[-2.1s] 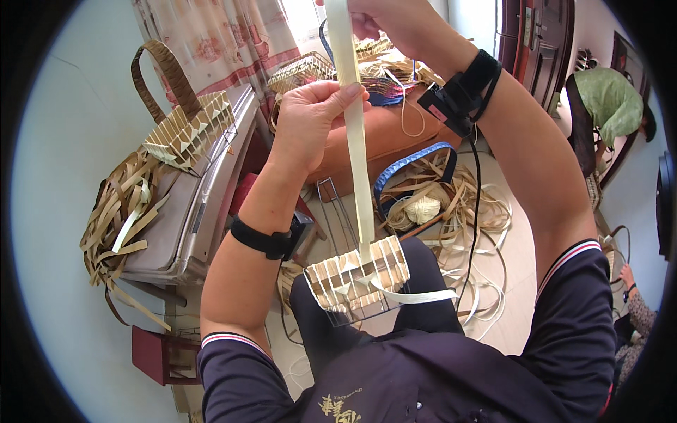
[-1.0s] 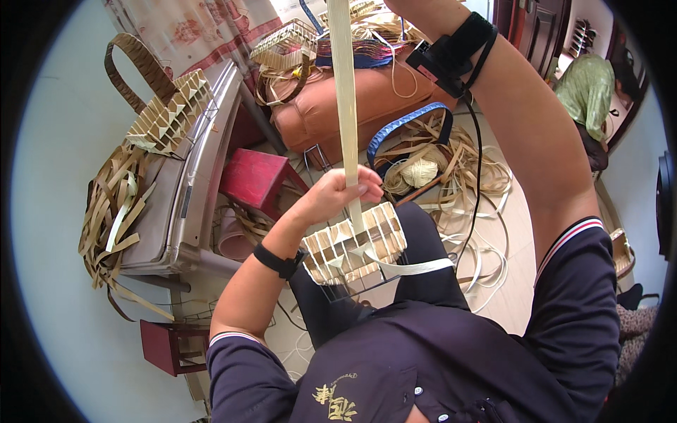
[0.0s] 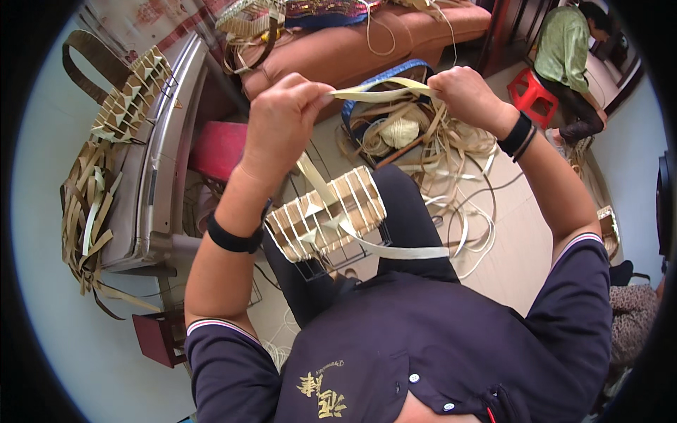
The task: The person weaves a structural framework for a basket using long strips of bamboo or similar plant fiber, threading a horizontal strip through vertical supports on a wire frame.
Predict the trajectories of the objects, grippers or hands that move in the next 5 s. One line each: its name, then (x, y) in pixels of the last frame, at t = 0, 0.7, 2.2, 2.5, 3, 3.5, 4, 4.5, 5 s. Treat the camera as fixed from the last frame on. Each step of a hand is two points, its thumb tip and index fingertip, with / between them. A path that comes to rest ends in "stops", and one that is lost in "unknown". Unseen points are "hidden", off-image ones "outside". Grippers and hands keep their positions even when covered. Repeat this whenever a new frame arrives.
long cream weaving strip: (344, 94) (308, 89) (316, 126) (336, 175) (382, 244) (412, 287) (463, 296) (409, 266) (409, 294)
left hand: (324, 95)/(327, 85) (327, 199)/(326, 188) (362, 246)/(358, 245) (369, 259)/(358, 244) (321, 186)/(312, 167) (341, 195)/(343, 188) (387, 251)/(404, 214) (379, 278)/(396, 266) (390, 309)/(398, 294)
right hand: (443, 96)/(439, 95) (342, 179)/(339, 175) (360, 194)/(350, 180) (385, 287)/(369, 287) (423, 301)/(405, 305) (472, 361)/(449, 371) (523, 355)/(498, 356) (499, 225)/(495, 218) (391, 232)/(382, 223)

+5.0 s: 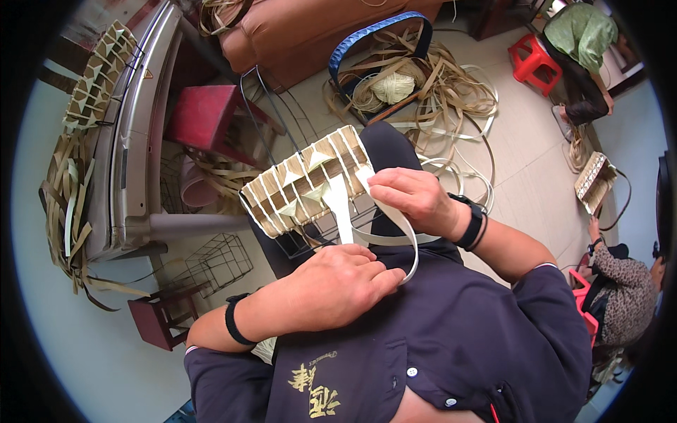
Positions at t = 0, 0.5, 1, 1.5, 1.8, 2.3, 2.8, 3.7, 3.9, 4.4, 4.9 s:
partly woven wire-frame basket: (309, 186) (303, 183) (303, 181) (317, 181) (317, 184) (314, 184) (310, 181) (312, 185) (312, 182) (314, 180) (323, 180)
long cream weaving strip: (409, 275) (402, 274) (402, 258) (375, 274) (358, 268) (377, 254) (329, 122) (324, 95) (318, 80) (308, 66) (340, 30)
left hand: (388, 293)/(397, 276) (384, 288)/(390, 268) (383, 280)/(387, 259) (333, 141)/(336, 136) (332, 143)/(327, 138) (329, 125)/(325, 118) (299, 46)/(300, 49) (320, 160)/(318, 150) (327, 166)/(327, 152) (337, 184)/(335, 158) (348, 92)/(353, 74)
right hand: (388, 200)/(377, 189) (367, 193)/(361, 185) (364, 179)/(358, 165) (371, 200)/(360, 187) (359, 191)/(354, 178) (370, 205)/(360, 193) (365, 218)/(365, 202) (327, 118)/(334, 120) (315, 94)/(317, 98) (298, 57)/(300, 62) outside

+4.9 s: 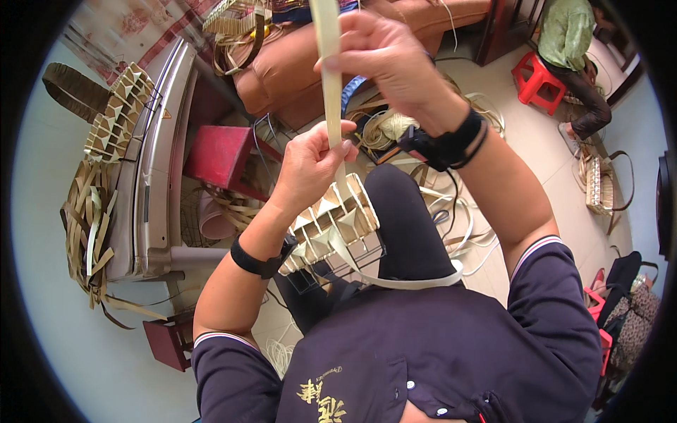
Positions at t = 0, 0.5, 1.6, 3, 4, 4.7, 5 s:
partly woven wire-frame basket: (326, 227) (329, 231) (317, 256) (303, 260) (302, 271) (294, 273) (294, 272)
long cream weaving strip: (332, 90) (380, 95) (328, 192) (259, 190) (294, 244) (272, 278) (263, 243)
left hand: (346, 145)/(351, 126) (333, 134)/(334, 128) (319, 212)/(319, 217) (304, 273)/(280, 255) (315, 276)/(301, 270) (325, 278)/(309, 265) (326, 276)/(309, 260)
right hand: (328, 60)/(322, 39) (423, 106)/(393, 70) (329, 212)/(321, 204) (295, 238)/(295, 237) (314, 249)/(313, 246) (317, 251)/(313, 246) (301, 244)/(307, 234)

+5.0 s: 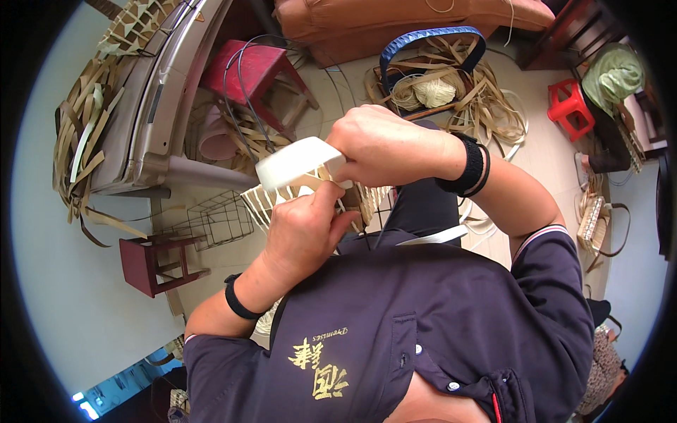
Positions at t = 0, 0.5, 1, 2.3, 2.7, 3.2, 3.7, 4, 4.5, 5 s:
partly woven wire-frame basket: (320, 201) (324, 196) (323, 191) (323, 189) (328, 181) (324, 190) (325, 189) (327, 191) (332, 197) (335, 193)
long cream weaving strip: (296, 161) (298, 147) (304, 141) (291, 146) (300, 115) (328, 140) (393, 220) (394, 215) (388, 223) (380, 235)
left hand: (350, 214)/(340, 191) (352, 216)/(341, 198) (356, 224)/(347, 206) (339, 221)/(345, 213) (334, 207)/(317, 197) (342, 207)/(314, 151) (345, 206)/(323, 160) (341, 186)/(340, 139) (351, 183)/(366, 152) (347, 169)/(360, 137)
right hand: (340, 171)/(348, 162) (340, 165)/(348, 153) (337, 158)/(343, 149) (347, 174)/(359, 154) (377, 221)/(361, 209) (398, 242)/(392, 239) (437, 262)/(432, 261) (431, 257)/(428, 252) (420, 254)/(419, 245) (373, 211)/(379, 225)

